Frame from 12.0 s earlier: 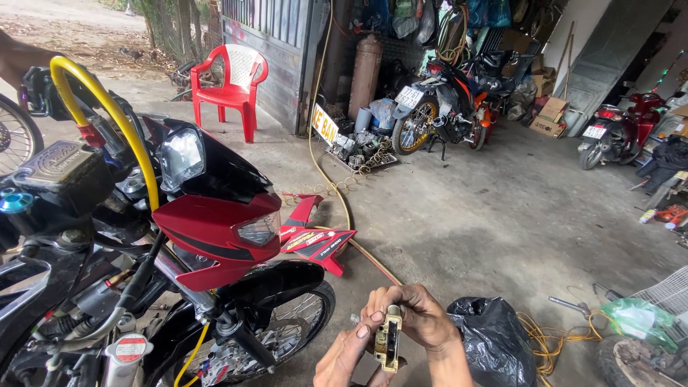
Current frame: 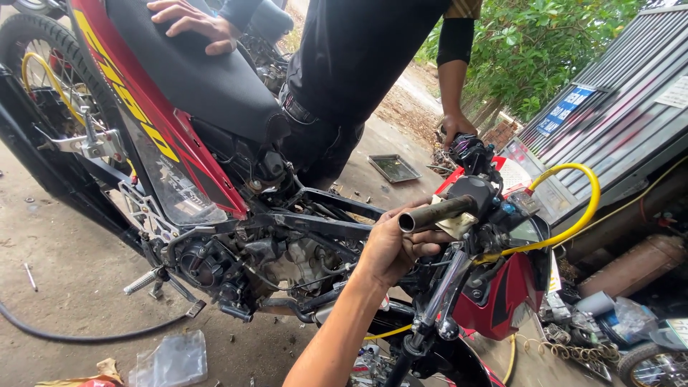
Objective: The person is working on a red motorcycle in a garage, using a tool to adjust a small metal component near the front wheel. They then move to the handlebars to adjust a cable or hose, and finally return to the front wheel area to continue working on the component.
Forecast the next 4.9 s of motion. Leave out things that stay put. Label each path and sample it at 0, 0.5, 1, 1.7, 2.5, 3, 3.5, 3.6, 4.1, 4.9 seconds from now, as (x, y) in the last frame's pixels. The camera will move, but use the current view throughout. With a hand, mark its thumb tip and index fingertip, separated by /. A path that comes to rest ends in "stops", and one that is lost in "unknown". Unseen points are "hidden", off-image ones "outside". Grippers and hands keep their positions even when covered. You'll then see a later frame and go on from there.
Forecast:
brass-coloured throttle housing: (456, 223) (440, 236) (437, 352) outside outside outside outside outside outside outside
left hand: (424, 211)/(433, 200) (421, 226)/(411, 234) (429, 343)/(425, 341) outside outside outside outside outside outside outside

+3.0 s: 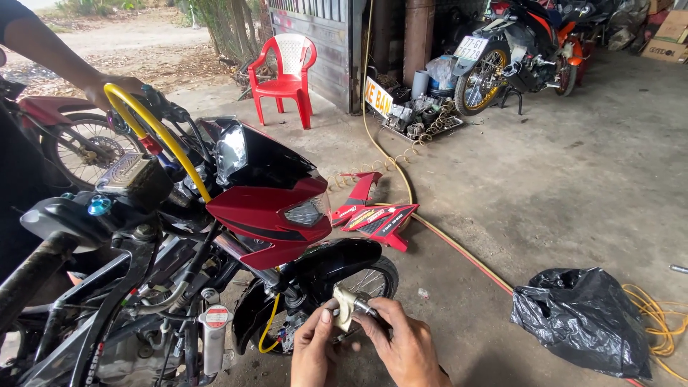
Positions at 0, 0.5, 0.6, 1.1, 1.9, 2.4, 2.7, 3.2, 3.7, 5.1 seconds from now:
brass-coloured throttle housing: (343, 306) (350, 324) (352, 330) (359, 341) (339, 302) (341, 300) (344, 304) (354, 269) (394, 267) (400, 274)
black cable with metal elbow: (368, 310) (369, 320) (371, 324) (365, 315) (354, 302) (362, 308) (367, 299) (365, 290) (411, 291) (422, 310)
left hand: (328, 315)/(341, 300) (349, 333)/(347, 299) (351, 336)/(349, 305) (358, 345)/(357, 310) (348, 316)/(333, 273) (349, 312)/(335, 274) (353, 326)/(337, 288) (344, 265)/(355, 250) (371, 260)/(399, 245) (406, 288)/(398, 250)
right hand: (360, 319)/(371, 304) (372, 325)/(371, 314) (374, 327)/(375, 317) (381, 334)/(378, 325) (353, 295)/(357, 293) (352, 311)/(346, 292) (359, 300)/(355, 293) (349, 291)/(361, 265) (399, 295)/(408, 262) (429, 288)/(415, 270)

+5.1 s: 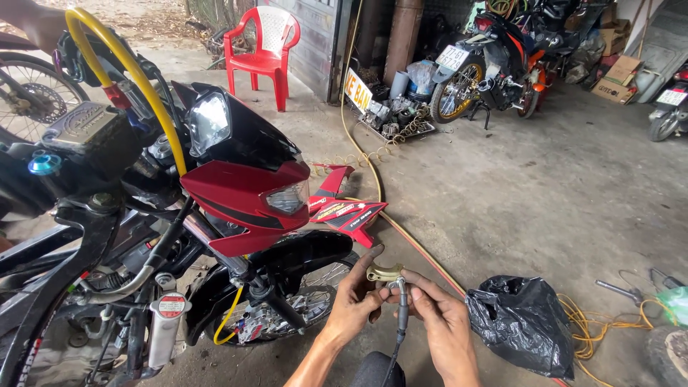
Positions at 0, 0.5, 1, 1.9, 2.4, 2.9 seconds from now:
brass-coloured throttle housing: (384, 273) (386, 285) (382, 289) (382, 293) (378, 298) (369, 309)
black cable with metal elbow: (403, 312) (403, 329) (400, 331) (403, 337) (401, 341) (391, 346)
left hand: (388, 288)/(382, 248) (391, 296)/(387, 262) (388, 303)/(384, 263) (388, 304)/(383, 288) (385, 312)/(376, 294) (379, 326)/(368, 305)
right hand: (413, 290)/(399, 271) (409, 302)/(401, 290) (406, 305)/(398, 294) (412, 309)/(400, 296) (408, 311)/(398, 303) (399, 325)/(397, 321)

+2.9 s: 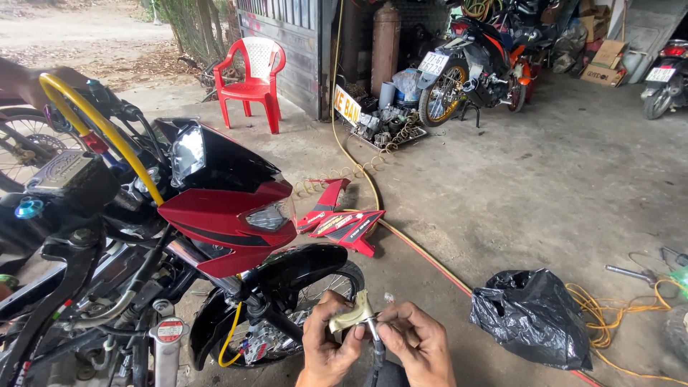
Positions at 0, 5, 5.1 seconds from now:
brass-coloured throttle housing: (351, 314) outside outside
black cable with metal elbow: (378, 348) outside outside
left hand: (360, 329)/(349, 310) outside outside
right hand: (384, 327)/(383, 324) outside outside

